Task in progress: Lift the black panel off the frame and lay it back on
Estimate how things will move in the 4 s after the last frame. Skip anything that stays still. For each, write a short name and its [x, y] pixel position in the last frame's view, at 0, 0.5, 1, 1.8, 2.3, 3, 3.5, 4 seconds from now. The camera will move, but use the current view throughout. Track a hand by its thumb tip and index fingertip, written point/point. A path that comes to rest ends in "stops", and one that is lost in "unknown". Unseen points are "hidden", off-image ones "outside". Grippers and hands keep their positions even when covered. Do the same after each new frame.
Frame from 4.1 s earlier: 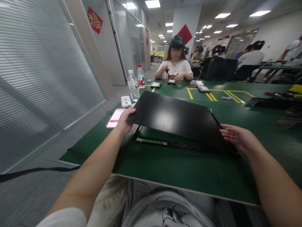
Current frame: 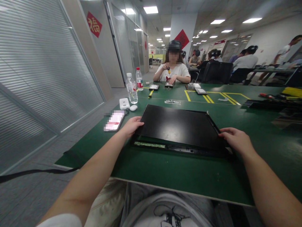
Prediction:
left hand: [145, 125]/[146, 119] [145, 124]/[144, 116] [145, 120]/[145, 114] [144, 126]/[144, 124] stops

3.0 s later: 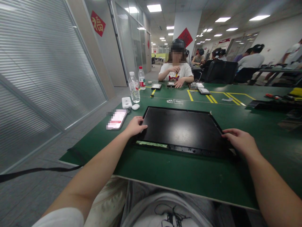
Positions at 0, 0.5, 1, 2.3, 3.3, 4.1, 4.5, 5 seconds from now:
left hand: [147, 127]/[146, 124] [146, 127]/[145, 124] [146, 127]/[145, 124] [142, 124]/[144, 123] [147, 117]/[143, 112] [147, 118]/[147, 118] [149, 121]/[144, 123] [146, 119]/[144, 120]
right hand: [224, 135]/[223, 134] [224, 135]/[222, 134] [224, 135]/[222, 134] [227, 134]/[224, 134] [221, 136]/[219, 135] [220, 136]/[218, 134] [217, 136]/[216, 133] [217, 135]/[217, 131]

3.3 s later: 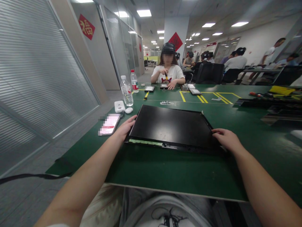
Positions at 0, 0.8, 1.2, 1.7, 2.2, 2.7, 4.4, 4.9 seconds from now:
black flat panel: [172, 125] [173, 126] [172, 127] [170, 125] [173, 119] [184, 122] hidden hidden
left hand: [140, 120]/[136, 115] [140, 121]/[141, 121] [143, 124]/[138, 126] [140, 122]/[138, 124] [140, 118]/[137, 117] [142, 119]/[140, 120] [143, 129]/[144, 126] [142, 129]/[144, 127]
right hand: [213, 134]/[211, 133] [212, 134]/[210, 133] [209, 134]/[208, 131] [209, 133]/[209, 130] [216, 128]/[214, 126] [226, 127]/[225, 124] unknown

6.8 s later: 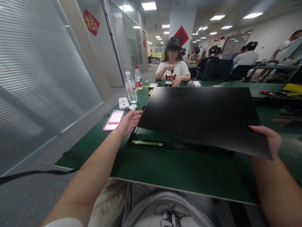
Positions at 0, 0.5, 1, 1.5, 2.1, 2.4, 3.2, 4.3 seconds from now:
black flat panel: [198, 114] [190, 113] [195, 99] [188, 102] [185, 115] [183, 117] [181, 117] [180, 118]
left hand: [138, 109]/[141, 112] [141, 115]/[138, 109] [139, 112]/[132, 105] [140, 113]/[134, 107] [145, 120]/[140, 116] [146, 121]/[140, 117] stops

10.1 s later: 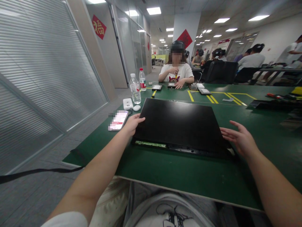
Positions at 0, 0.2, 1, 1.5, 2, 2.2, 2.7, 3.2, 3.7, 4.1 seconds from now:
left hand: [147, 119]/[145, 115] [145, 119]/[144, 113] [140, 115]/[142, 108] [138, 113]/[141, 106] [143, 116]/[145, 109] [144, 117]/[145, 110] [146, 118]/[147, 111] stops
right hand: [223, 132]/[228, 122] [224, 130]/[230, 122] [226, 129]/[225, 123] [232, 125]/[226, 123] [231, 125]/[228, 124] [229, 125]/[226, 125] [230, 126]/[226, 125] [226, 128]/[225, 127] stops

